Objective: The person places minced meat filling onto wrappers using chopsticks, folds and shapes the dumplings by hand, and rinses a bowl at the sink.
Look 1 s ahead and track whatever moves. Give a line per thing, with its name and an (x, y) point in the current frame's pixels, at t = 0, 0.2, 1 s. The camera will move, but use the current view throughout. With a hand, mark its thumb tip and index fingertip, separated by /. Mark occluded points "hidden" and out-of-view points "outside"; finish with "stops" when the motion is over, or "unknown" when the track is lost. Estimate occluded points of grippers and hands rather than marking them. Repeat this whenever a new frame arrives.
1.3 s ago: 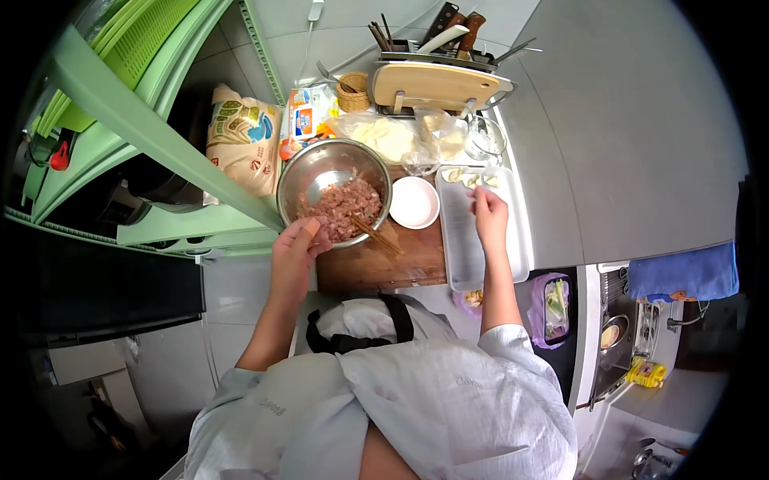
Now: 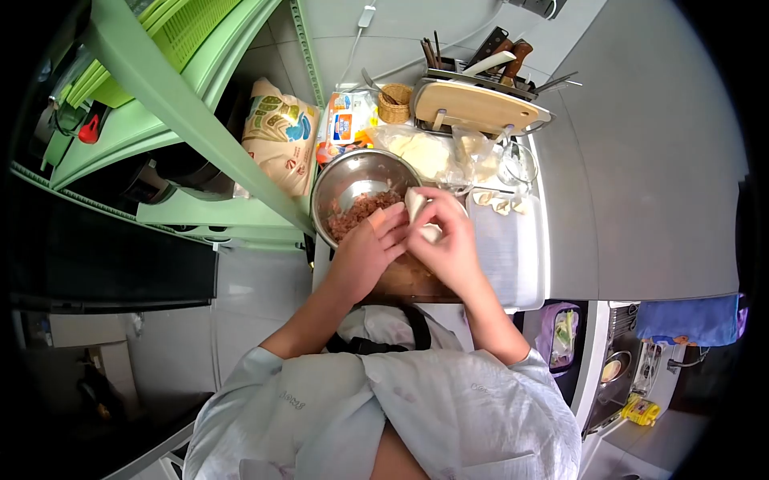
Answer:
square white dumpling wrapper: (416, 206) (398, 230) (322, 228)
left hand: (374, 210)/(402, 205) (365, 216)/(411, 216) (323, 237)/(332, 222)
right hand: (413, 232)/(420, 224) (381, 281)/(382, 271) (396, 247)/(399, 231)

